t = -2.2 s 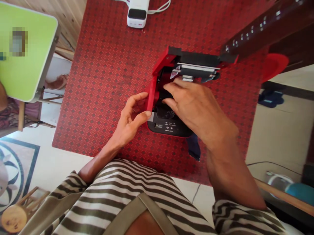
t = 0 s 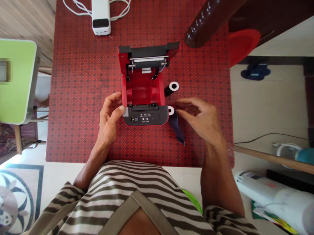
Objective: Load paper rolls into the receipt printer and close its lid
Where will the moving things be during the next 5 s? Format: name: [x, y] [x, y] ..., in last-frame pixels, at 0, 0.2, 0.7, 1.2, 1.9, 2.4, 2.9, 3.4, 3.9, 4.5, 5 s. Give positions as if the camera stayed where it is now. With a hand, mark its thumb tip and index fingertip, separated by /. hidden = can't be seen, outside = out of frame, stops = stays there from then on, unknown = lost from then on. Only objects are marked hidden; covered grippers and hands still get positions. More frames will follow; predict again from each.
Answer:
black and red receipt printer: [146, 90] [145, 89] [144, 88] [144, 88] [144, 88] [139, 89] [141, 88] [143, 88] [146, 87] stops
black paper roll with white end: [171, 114] [170, 112] [203, 115] [155, 133] [141, 114] [145, 96] [146, 96] [138, 99] [140, 99] [141, 97] [142, 97]
left hand: [124, 106]/[121, 95] [124, 106]/[122, 94] [124, 111]/[112, 91] [156, 144]/[159, 122] [147, 120]/[136, 110] [124, 113]/[120, 102] [122, 110]/[121, 101] [128, 114]/[127, 100] [132, 108]/[134, 101] [142, 109]/[137, 107] [155, 120]/[136, 107]
right hand: [173, 110]/[172, 102] [162, 119]/[163, 108] [193, 122]/[194, 113] [148, 156]/[150, 136] [143, 120]/[135, 112] [145, 99]/[140, 102] [144, 97]/[141, 102] [146, 106]/[135, 106] [147, 107]/[139, 110] [152, 102]/[141, 105] [154, 98]/[142, 105]

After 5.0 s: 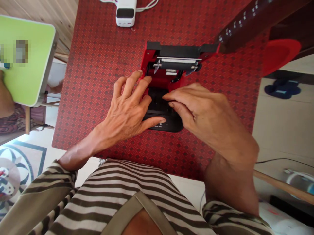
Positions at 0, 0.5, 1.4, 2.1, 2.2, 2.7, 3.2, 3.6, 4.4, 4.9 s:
black and red receipt printer: [166, 89] [165, 89] [164, 88] [164, 88] [164, 88] [164, 89] [164, 97] stops
left hand: [167, 125]/[149, 107] [163, 121]/[150, 106] [156, 98]/[157, 91] [156, 106]/[154, 105] [153, 108]/[155, 107] [153, 112]/[155, 115] [150, 113]/[157, 117] [157, 116]/[157, 113] [143, 98]/[140, 81] [141, 109]/[140, 85]
right hand: [172, 101]/[156, 107] [168, 102]/[154, 107] [169, 95]/[153, 98] [169, 108]/[159, 114] [168, 109]/[159, 115] [185, 97]/[183, 76] [183, 101]/[167, 102] [174, 115]/[163, 111] [179, 118]/[183, 97] [184, 129]/[192, 113]

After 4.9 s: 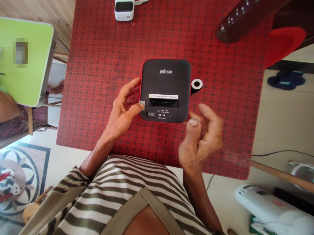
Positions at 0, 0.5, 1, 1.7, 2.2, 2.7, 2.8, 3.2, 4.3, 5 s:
black and red receipt printer: [165, 90] [166, 92] [167, 90] [167, 83] stops
black paper roll with white end: [196, 86] [196, 86] [196, 86] [196, 86] [196, 86] [196, 86] [196, 86] [196, 86] [273, 73] [161, 90]
black paper roll with white end: hidden hidden hidden [159, 91] [159, 90] [220, 112] [210, 122] [185, 122] [186, 128] [186, 128]
left hand: [143, 103]/[141, 79] [142, 104]/[144, 80] [144, 103]/[142, 79] [143, 104]/[142, 84] [143, 101]/[142, 86] [141, 100]/[141, 85] [142, 100]/[139, 84] [138, 95]/[138, 83] [136, 93]/[138, 86] [136, 96]/[142, 89]
right hand: [188, 121]/[196, 103] [190, 120]/[193, 105] [192, 118]/[192, 107] [161, 90]/[155, 92] [158, 95]/[156, 93] [203, 117]/[216, 106] [194, 123]/[205, 114] [177, 125]/[177, 117] [238, 85]/[250, 77] [168, 94]/[158, 92]

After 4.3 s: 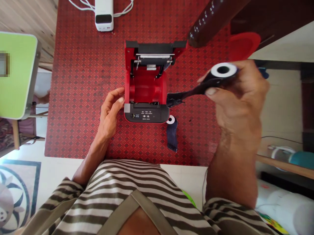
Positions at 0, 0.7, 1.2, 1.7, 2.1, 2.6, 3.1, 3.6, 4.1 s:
black and red receipt printer: [147, 86] [146, 86] [146, 86] [146, 86] [145, 85] [147, 85] [147, 85] [148, 93] [148, 94]
black paper roll with white end: [221, 74] [148, 92] [148, 92] [143, 97] [142, 96] [145, 93] [144, 93] [146, 95] hidden
left hand: [121, 97]/[124, 91] [121, 100]/[126, 93] [124, 101]/[127, 94] [125, 100]/[127, 94] [134, 108]/[130, 92] [146, 105]/[149, 106] [146, 105]/[149, 106] [141, 106]/[146, 109] [142, 107]/[147, 109]
right hand: [203, 84]/[212, 78] [152, 96]/[143, 95] [149, 93]/[141, 94] [153, 95]/[135, 97] [147, 100]/[138, 107] [154, 101]/[147, 110] [156, 104]/[149, 107] [178, 65]/[155, 69] [164, 101]/[149, 99]

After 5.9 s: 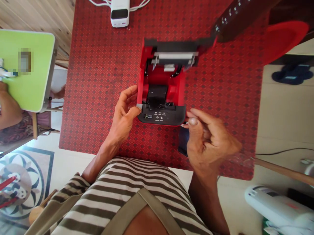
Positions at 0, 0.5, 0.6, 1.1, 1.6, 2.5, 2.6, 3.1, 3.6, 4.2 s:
black paper roll with white end: [158, 94] [157, 92] [158, 91] [160, 90] [254, 73] [192, 90] stops
black paper roll with white end: [184, 129] [184, 129] [184, 129] [184, 129] [184, 129] [184, 129] [186, 125] [210, 121] [156, 92] [156, 90]
right hand: [187, 119]/[186, 110] [157, 91]/[153, 93] [152, 90]/[153, 93] [159, 95]/[156, 93] [239, 78]/[244, 71] [188, 117]/[185, 110] [184, 128]/[179, 115] [194, 125]/[196, 112] [167, 96]/[156, 92] [158, 93]/[154, 93]

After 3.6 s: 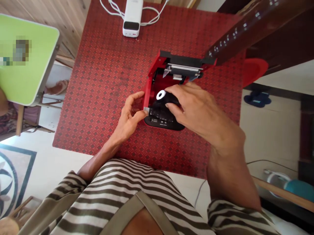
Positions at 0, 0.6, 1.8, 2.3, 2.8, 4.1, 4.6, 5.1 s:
black and red receipt printer: [169, 93] [169, 93] [169, 93] [169, 100] [170, 98] [167, 100] stops
left hand: [147, 112]/[144, 94] [147, 112]/[145, 95] [157, 123]/[161, 115] [161, 120]/[163, 115] [162, 110]/[164, 114] [147, 105]/[140, 83] [151, 112]/[148, 91] [146, 110]/[144, 92]
right hand: [170, 103]/[160, 98] [159, 99]/[156, 99] [192, 98]/[187, 84] [198, 87]/[184, 77] [195, 84]/[190, 68] [178, 116]/[171, 107] [189, 125]/[194, 111] [183, 129]/[183, 117]

